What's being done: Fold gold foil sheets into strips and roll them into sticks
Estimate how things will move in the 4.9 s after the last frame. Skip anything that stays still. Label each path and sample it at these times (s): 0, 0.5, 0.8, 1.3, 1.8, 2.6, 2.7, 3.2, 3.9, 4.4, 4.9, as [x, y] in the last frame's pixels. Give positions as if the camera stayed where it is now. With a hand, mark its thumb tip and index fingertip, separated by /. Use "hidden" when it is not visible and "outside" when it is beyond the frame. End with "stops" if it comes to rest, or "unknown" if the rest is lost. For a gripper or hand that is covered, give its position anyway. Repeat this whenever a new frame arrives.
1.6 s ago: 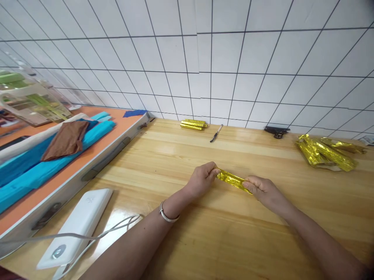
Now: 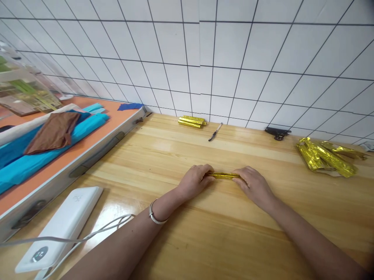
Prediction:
folded gold foil sheet: [223, 176] [228, 177] [229, 179] [231, 178] [235, 180] stops
left hand: [214, 177]/[213, 175] [213, 179]/[216, 173] [216, 182]/[218, 181] [217, 185]/[221, 183] [219, 185]/[222, 184] [219, 189]/[224, 185] [219, 188]/[224, 184] [220, 184]/[221, 185] [219, 178]/[220, 179] [217, 179]/[219, 181] [216, 179]/[218, 181]
right hand: [236, 179]/[232, 176] [245, 183]/[238, 176] [244, 185]/[238, 182] [247, 185]/[237, 182] [254, 191]/[249, 186] [256, 192]/[251, 190] [255, 192]/[251, 190] [255, 192]/[251, 192] [254, 188]/[254, 192] [252, 186]/[255, 191] [252, 185]/[256, 187]

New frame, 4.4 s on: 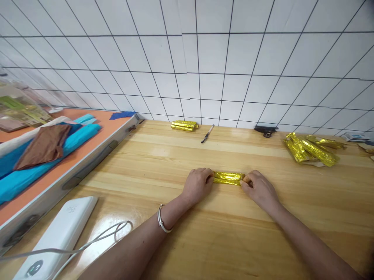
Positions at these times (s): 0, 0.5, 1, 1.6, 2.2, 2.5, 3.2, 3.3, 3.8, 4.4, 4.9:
folded gold foil sheet: [227, 178] [227, 178] [227, 178] [227, 178] [228, 179] [228, 178] [230, 184] [227, 187] [227, 184] [225, 178] [227, 178]
left hand: [210, 178]/[212, 179] [209, 179]/[211, 180] [218, 189]/[223, 188] [225, 199]/[228, 185] [221, 200]/[226, 185] [229, 198]/[228, 185] [220, 190]/[223, 184] [223, 188]/[223, 183] [222, 179]/[234, 179] [217, 198]/[222, 183] [216, 195]/[220, 179]
right hand: [243, 182]/[247, 186] [244, 181]/[247, 182] [245, 182]/[246, 180] [243, 191]/[232, 182] [251, 197]/[239, 184] [234, 191]/[231, 179] [235, 216]/[234, 203] [222, 231]/[221, 212] [243, 178]/[234, 171] [237, 184]/[236, 171] [238, 184]/[237, 170]

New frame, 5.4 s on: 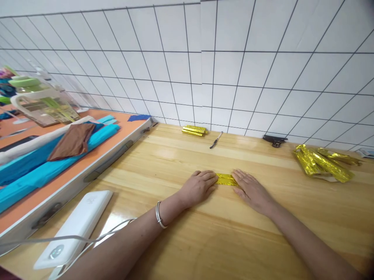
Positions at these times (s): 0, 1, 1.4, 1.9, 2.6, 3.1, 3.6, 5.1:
left hand: [215, 187]/[220, 179] [212, 182]/[217, 177] [214, 182]/[215, 181] [213, 176]/[211, 180] [214, 183]/[215, 184] [214, 174]/[212, 172] stops
right hand: [236, 189]/[232, 172] [246, 187]/[242, 178] [245, 182]/[243, 184] [244, 181]/[245, 184] [246, 186]/[243, 184] [248, 179]/[247, 181] [243, 174]/[242, 175] [246, 176]/[242, 176]

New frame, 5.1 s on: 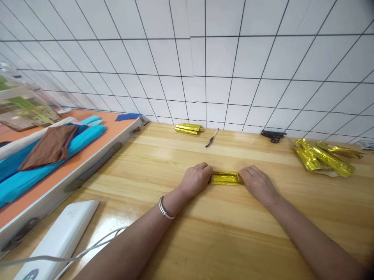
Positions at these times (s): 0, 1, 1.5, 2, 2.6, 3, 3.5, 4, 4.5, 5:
left hand: [211, 173]/[210, 174] [211, 174]/[210, 176] [213, 170]/[211, 172] [216, 168]/[214, 169] [214, 169]/[215, 170] [212, 173]/[214, 175] [213, 172]/[213, 174] [212, 174]/[214, 176] [215, 170]/[215, 171] [215, 166]/[213, 167]
right hand: [245, 176]/[241, 175] [246, 175]/[241, 175] [244, 172]/[238, 170] [242, 170]/[238, 169] [241, 172]/[240, 173] [241, 173]/[239, 173] [243, 172]/[241, 174] [244, 175]/[239, 175] [242, 172]/[239, 170] [238, 167]/[239, 168]

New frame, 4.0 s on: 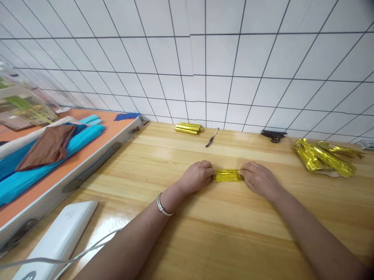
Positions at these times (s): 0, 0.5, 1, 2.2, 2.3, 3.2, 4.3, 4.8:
folded gold foil sheet: [227, 176] [227, 175] [226, 174] [229, 177] [226, 168] [223, 169] [228, 192] [228, 193]
left hand: [212, 175]/[214, 176] [215, 171]/[215, 171] [215, 166]/[213, 168] [223, 169]/[221, 170] [221, 165]/[218, 167] [201, 182]/[202, 181] [210, 196]/[213, 196] [210, 195]/[211, 196]
right hand: [245, 175]/[239, 175] [242, 172]/[239, 170] [239, 167]/[240, 169] [241, 166]/[239, 166] [246, 163]/[243, 159] [236, 182]/[231, 186] [250, 206]/[245, 205] [249, 205]/[247, 208]

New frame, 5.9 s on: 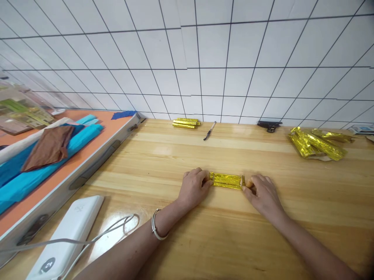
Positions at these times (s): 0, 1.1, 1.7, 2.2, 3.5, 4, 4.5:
left hand: [210, 182]/[207, 183] [208, 182]/[208, 182] [217, 197]/[225, 189] [208, 199]/[220, 188] [217, 182]/[231, 178] [212, 184]/[215, 185] [203, 193]/[210, 183]
right hand: [246, 188]/[251, 190] [245, 185]/[248, 188] [239, 194]/[228, 184] [255, 200]/[240, 188] [249, 174]/[237, 167] [243, 178]/[235, 173] [242, 189]/[236, 177]

